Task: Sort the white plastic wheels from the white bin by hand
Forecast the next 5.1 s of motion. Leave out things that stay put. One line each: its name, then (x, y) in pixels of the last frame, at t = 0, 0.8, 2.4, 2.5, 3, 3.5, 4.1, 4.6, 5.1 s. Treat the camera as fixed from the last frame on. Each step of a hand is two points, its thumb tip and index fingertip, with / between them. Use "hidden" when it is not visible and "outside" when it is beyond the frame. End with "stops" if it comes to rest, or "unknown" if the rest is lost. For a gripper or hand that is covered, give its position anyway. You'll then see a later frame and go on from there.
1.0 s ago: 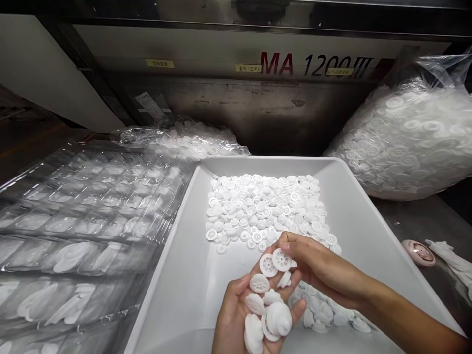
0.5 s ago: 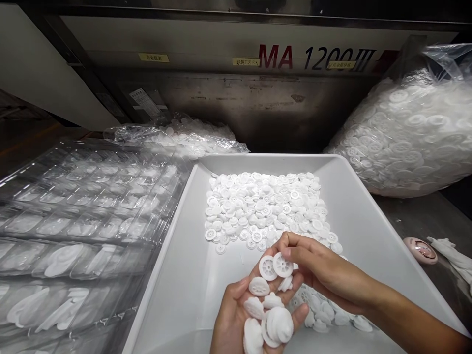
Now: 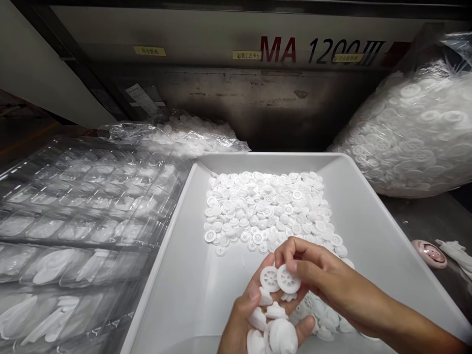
handful of white plastic wheels: (271, 313) (274, 322) (253, 295) (257, 299) (254, 302) (257, 303) (259, 303) (257, 306) (254, 302)
single white plastic wheel: (288, 278) (264, 284) outside stops
left hand: (259, 278)/(271, 257) (267, 275)/(274, 256) (250, 282)/(253, 247) (249, 280)/(256, 249) (245, 278)/(253, 250) (244, 278)/(256, 250) (239, 274)/(256, 255) (243, 276)/(258, 256) (247, 277)/(259, 252)
right hand: (284, 262)/(292, 276) (279, 271)/(290, 284) (269, 255)/(257, 228) (280, 309)/(263, 269) (295, 296)/(270, 295) (303, 301)/(282, 293) (326, 314)/(317, 309) (285, 345)/(276, 334) (272, 335)/(268, 318)

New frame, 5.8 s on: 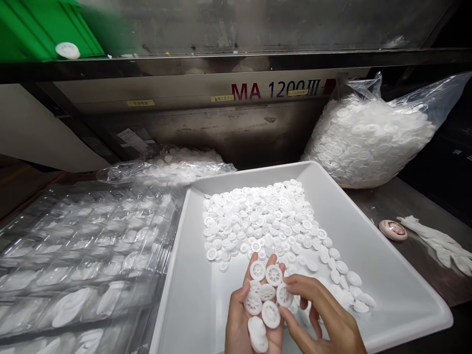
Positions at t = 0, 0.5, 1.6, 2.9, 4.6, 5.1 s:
handful of white plastic wheels: (264, 300) (264, 299) (269, 302) (271, 303) stops
right hand: (290, 308)/(287, 299) (288, 307)/(286, 289) (286, 300)/(278, 284) (295, 307)/(284, 277) unknown

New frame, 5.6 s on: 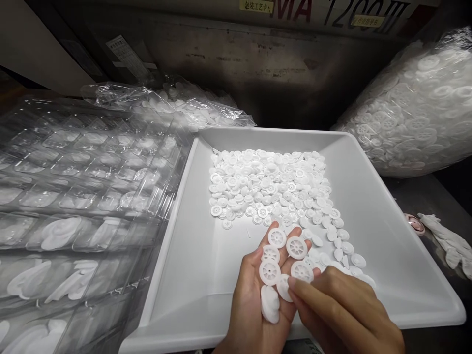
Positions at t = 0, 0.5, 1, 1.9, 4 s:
left hand: (264, 245)/(276, 226) (274, 246)/(290, 228) (268, 245)/(283, 230) (273, 246)/(296, 233) (276, 253)/(279, 231)

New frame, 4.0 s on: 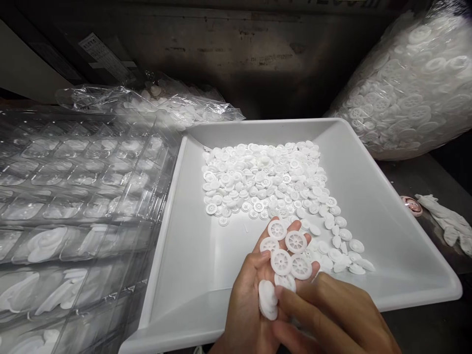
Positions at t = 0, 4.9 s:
handful of white plastic wheels: (282, 264) (268, 254)
left hand: (268, 246)/(273, 224) (251, 241)/(265, 223)
right hand: (283, 310)/(276, 288) (347, 243)/(328, 258)

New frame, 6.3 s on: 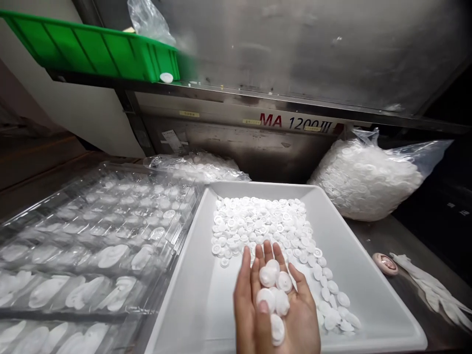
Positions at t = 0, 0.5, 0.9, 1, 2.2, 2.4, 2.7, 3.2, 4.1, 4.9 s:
handful of white plastic wheels: (274, 296) (264, 309) (263, 312) (261, 314) (254, 307) (256, 307) (257, 311) (255, 317) (256, 306) (250, 302)
left hand: (263, 288)/(249, 257) (251, 291)/(241, 266) (254, 291)/(247, 270) (253, 291)/(248, 270) (244, 284)/(249, 265) (245, 282)/(253, 266) (250, 283)/(259, 270) (245, 282)/(257, 266) (242, 279)/(256, 261) (238, 276)/(252, 256)
right hand: (292, 263)/(277, 252) (273, 302)/(272, 277) (267, 289)/(278, 293) (268, 286)/(278, 295) (270, 300)/(260, 295) (266, 291)/(260, 297) (269, 291)/(261, 287) (253, 294)/(249, 302) (267, 320)/(261, 315) (263, 311)/(264, 293)

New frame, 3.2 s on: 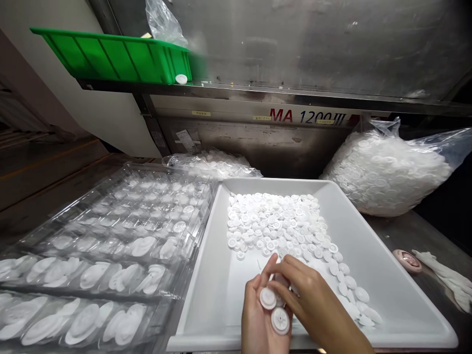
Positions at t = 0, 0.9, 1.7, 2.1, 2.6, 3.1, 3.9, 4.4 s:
handful of white plastic wheels: (275, 305) (275, 295) (270, 291) (269, 287) (270, 281) (269, 284) (275, 282) (268, 283)
small bunch of white plastic wheels: hidden hidden hidden (307, 298) hidden hidden (331, 282) (332, 285)
left hand: (263, 272)/(273, 258) (261, 269)/(272, 253) (257, 266)/(268, 249) (256, 266)/(268, 247) (254, 266)/(267, 248) (259, 268)/(266, 254) (256, 263)/(272, 249) (250, 265)/(261, 251)
right hand: (273, 283)/(269, 290) (287, 308)/(281, 303) (283, 299)/(283, 283) (283, 293)/(281, 278) (279, 309)/(273, 297) (309, 276)/(303, 289) (334, 261)/(326, 252) (331, 265)/(323, 252)

